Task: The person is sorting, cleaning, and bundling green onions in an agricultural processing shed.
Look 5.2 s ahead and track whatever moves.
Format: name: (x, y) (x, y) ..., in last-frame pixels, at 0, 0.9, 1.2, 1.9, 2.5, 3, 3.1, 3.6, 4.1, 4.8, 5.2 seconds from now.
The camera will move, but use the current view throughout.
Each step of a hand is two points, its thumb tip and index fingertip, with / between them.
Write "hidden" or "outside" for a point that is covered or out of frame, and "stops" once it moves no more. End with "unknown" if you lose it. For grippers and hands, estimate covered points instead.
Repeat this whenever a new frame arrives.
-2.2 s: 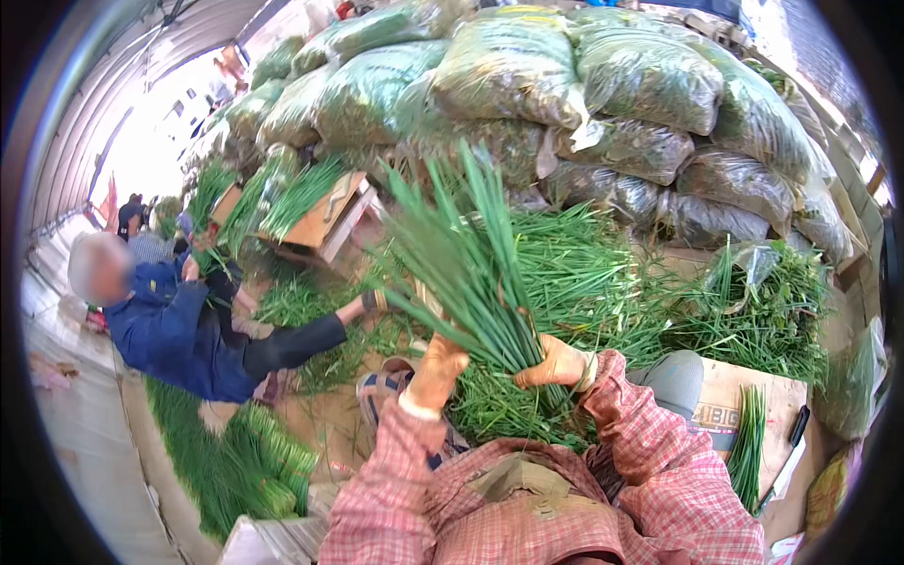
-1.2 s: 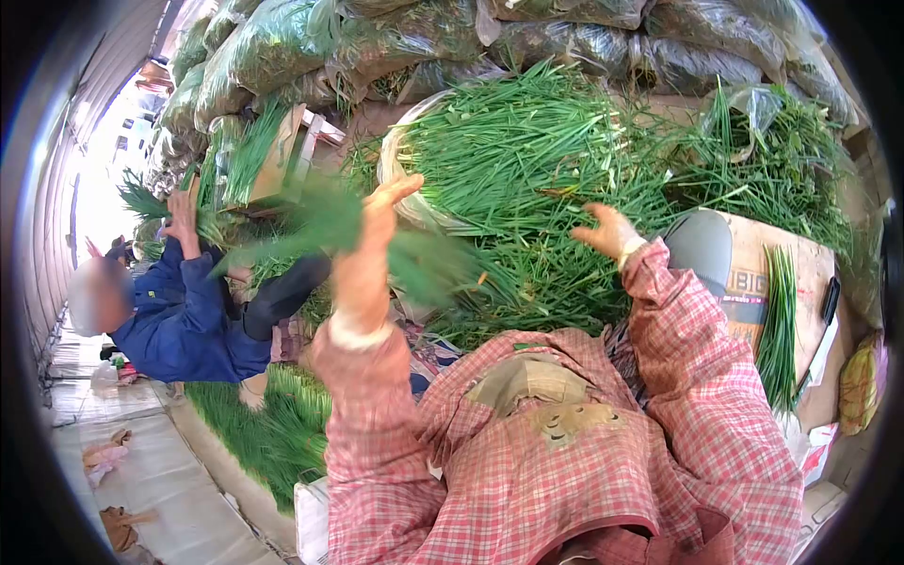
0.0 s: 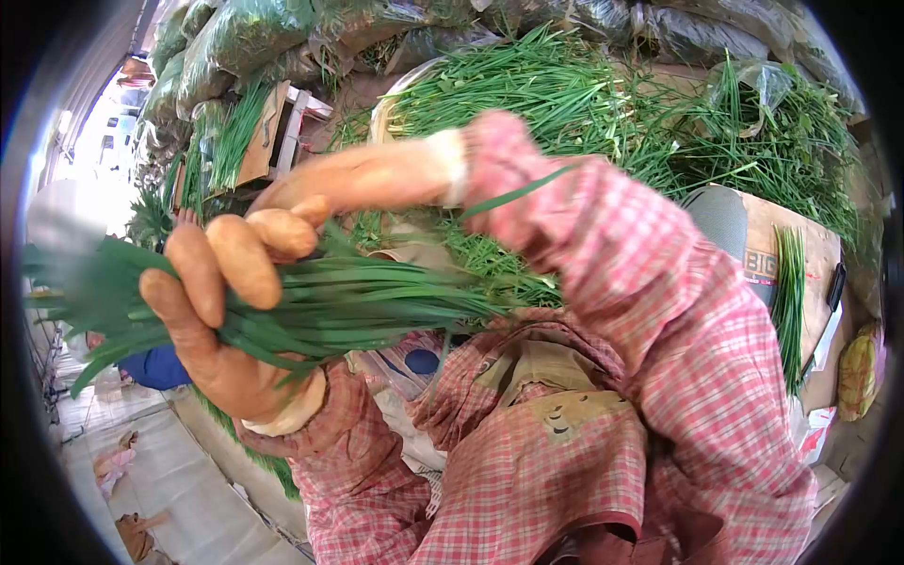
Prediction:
bunch of green onions: (304, 304) (388, 333) (384, 346) (367, 353) (369, 354) (393, 347) (387, 351) (384, 329) (395, 327) stops
left hand: (148, 274)/(212, 312) (284, 382)/(300, 390) (284, 387)/(300, 397) (271, 395)/(291, 404) (274, 397)/(292, 401) (288, 388)/(306, 401) (270, 374)/(287, 389) (258, 369)/(275, 382) (294, 385)/(310, 397) (317, 382)/(330, 393) (318, 378)/(330, 392)
right hand: (309, 205)/(292, 206) (592, 202)/(599, 216) (564, 234)/(552, 192) (378, 279)/(383, 263) (417, 276)/(410, 256) (493, 190)/(487, 172) (393, 236)/(379, 212) (478, 288)/(462, 299) (594, 191)/(599, 182) (566, 179)/(573, 193) (395, 249)/(399, 244)

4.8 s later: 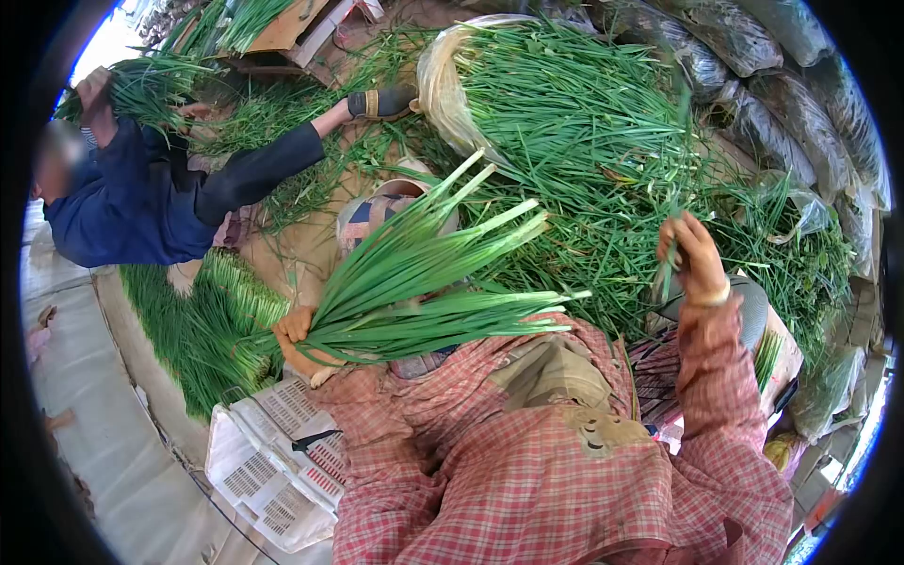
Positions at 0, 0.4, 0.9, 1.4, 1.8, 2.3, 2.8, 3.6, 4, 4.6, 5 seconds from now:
bunch of green onions: (403, 282) (400, 284) (395, 293) (392, 302) (384, 299) (375, 306) (346, 324) (386, 336) (641, 280) (624, 288) (598, 289)
left hand: (274, 319)/(289, 340) (278, 316)/(290, 338) (264, 329)/(285, 352) (257, 332)/(280, 351) (255, 334)/(275, 345) (242, 339)/(263, 346) (233, 341)/(255, 349) (197, 378)/(257, 399) (644, 436)/(643, 427) (602, 259)/(600, 192) (598, 228)/(605, 200)
right hand: (674, 219)/(672, 235) (482, 204)/(475, 196) (476, 378)/(481, 372) (451, 229)/(455, 207) (508, 148)/(510, 150) (493, 324)/(484, 306) (417, 331)/(416, 316) (485, 365)/(439, 392) (661, 257)/(585, 205) (619, 359)/(663, 274) (620, 398)/(624, 328)

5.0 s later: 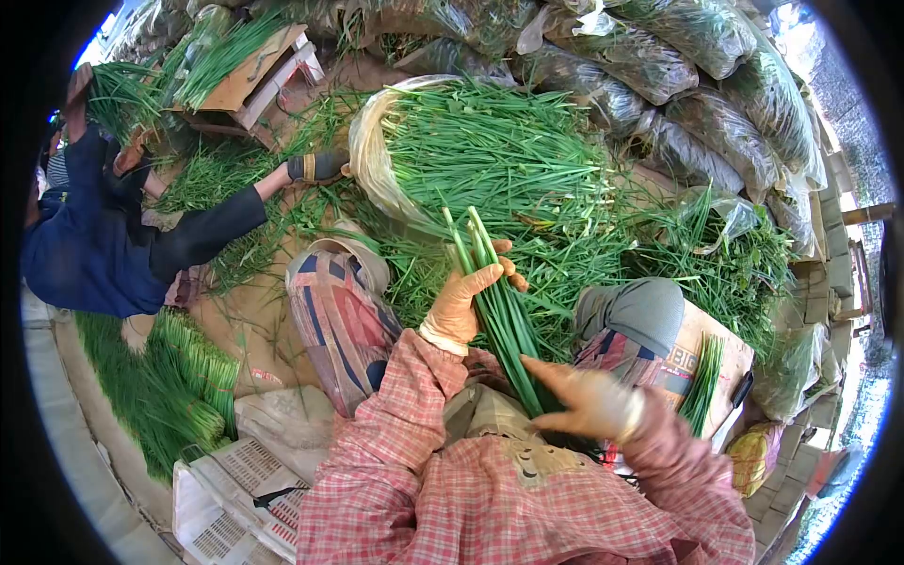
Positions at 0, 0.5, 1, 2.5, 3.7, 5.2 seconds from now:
bunch of green onions: (506, 322) (550, 369) (415, 247) (433, 347) (280, 200) (358, 230)
left hand: (496, 268)/(506, 243) (522, 288)/(540, 273) (189, 202)/(209, 215) (345, 242)/(344, 232) (91, 295)/(109, 297) (197, 317)/(213, 317)
right hand: (545, 418)/(539, 354) (463, 270)/(461, 273) (759, 269)/(731, 250) (563, 277)/(566, 268) (594, 335)/(592, 302) (488, 264)/(498, 234)

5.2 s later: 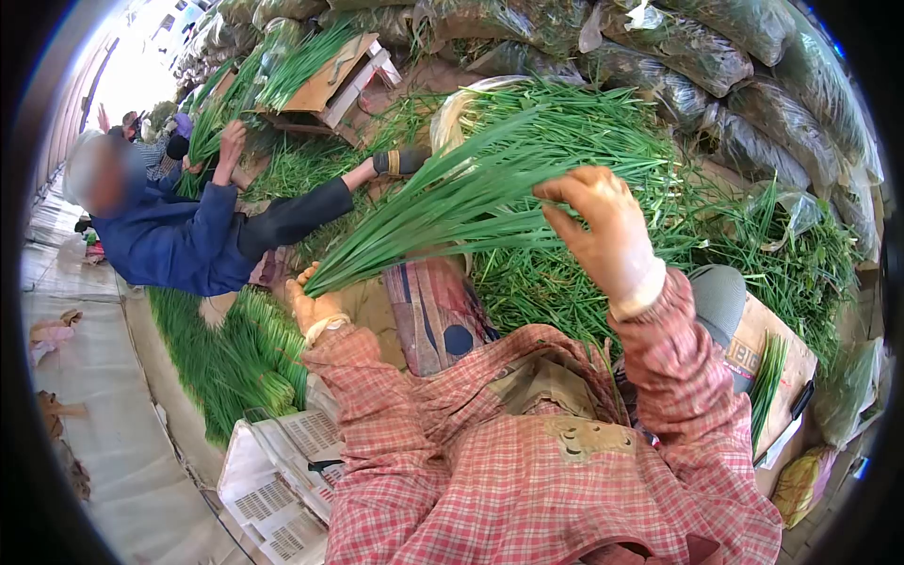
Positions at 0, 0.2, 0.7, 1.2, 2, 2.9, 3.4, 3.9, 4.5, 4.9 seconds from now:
bunch of green onions: (438, 212) (423, 219) (438, 220) (441, 225) (457, 137) (768, 355) hidden hidden hidden hidden
left hand: (282, 282)/(298, 281) (285, 282)/(299, 282) (289, 282)/(303, 285) (296, 276)/(311, 280) (527, 120)/(505, 127) (532, 192)/(516, 180) (609, 226)/(610, 222) (629, 213)/(631, 212) (612, 142)/(606, 132) (604, 153)/(601, 139)
right hand: (541, 223)/(548, 198) (481, 209)/(497, 183) (541, 194)/(539, 183) (475, 230)/(476, 211) (692, 314)/(817, 150) (743, 371)/(774, 360) (676, 187)/(673, 139) (661, 194)/(664, 166) (656, 196)/(652, 172) (724, 193)/(725, 157)

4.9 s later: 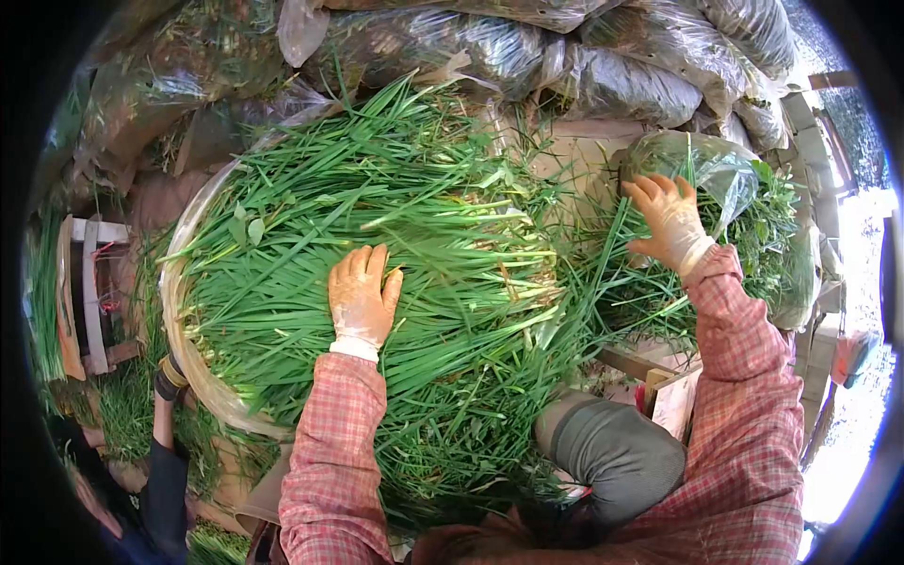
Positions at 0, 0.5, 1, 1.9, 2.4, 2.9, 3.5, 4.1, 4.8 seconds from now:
bunch of green onions: hidden (432, 279) (329, 228) (385, 484) (392, 508) outside outside outside hidden
left hand: (397, 274)/(381, 247) (387, 277)/(377, 243) (504, 475)/(506, 393) (428, 511)/(448, 503) (423, 554)/(447, 514) outside outside outside unknown
right hand: (633, 246)/(628, 180) (507, 335)/(475, 259) (492, 226)/(475, 180) (452, 468)/(489, 423) (464, 544)/(477, 532) outside outside outside unknown

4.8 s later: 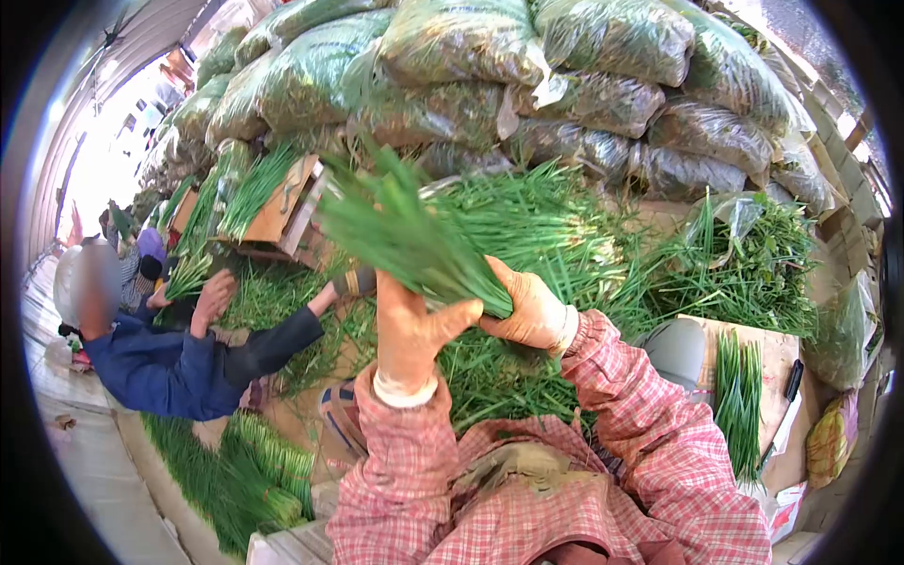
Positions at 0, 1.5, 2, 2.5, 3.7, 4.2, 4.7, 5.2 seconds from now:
bunch of green onions: (424, 247) (464, 496) (293, 428) (373, 431) (356, 421) (369, 427) (368, 437) (349, 411)
left hand: (484, 303)/(405, 213) outside/(399, 546) (149, 476)/(189, 441) (216, 399)/(244, 409) (303, 459)/(284, 453) (278, 472)/(295, 471) (267, 468)/(297, 477) (251, 460)/(271, 455)
right hand: (478, 322)/(471, 254) (442, 438)/(416, 422) (572, 380)/(570, 363) (485, 439)/(470, 432) (429, 370)/(434, 366) (426, 542)/(414, 538) (395, 391)/(400, 381) (514, 351)/(518, 331)

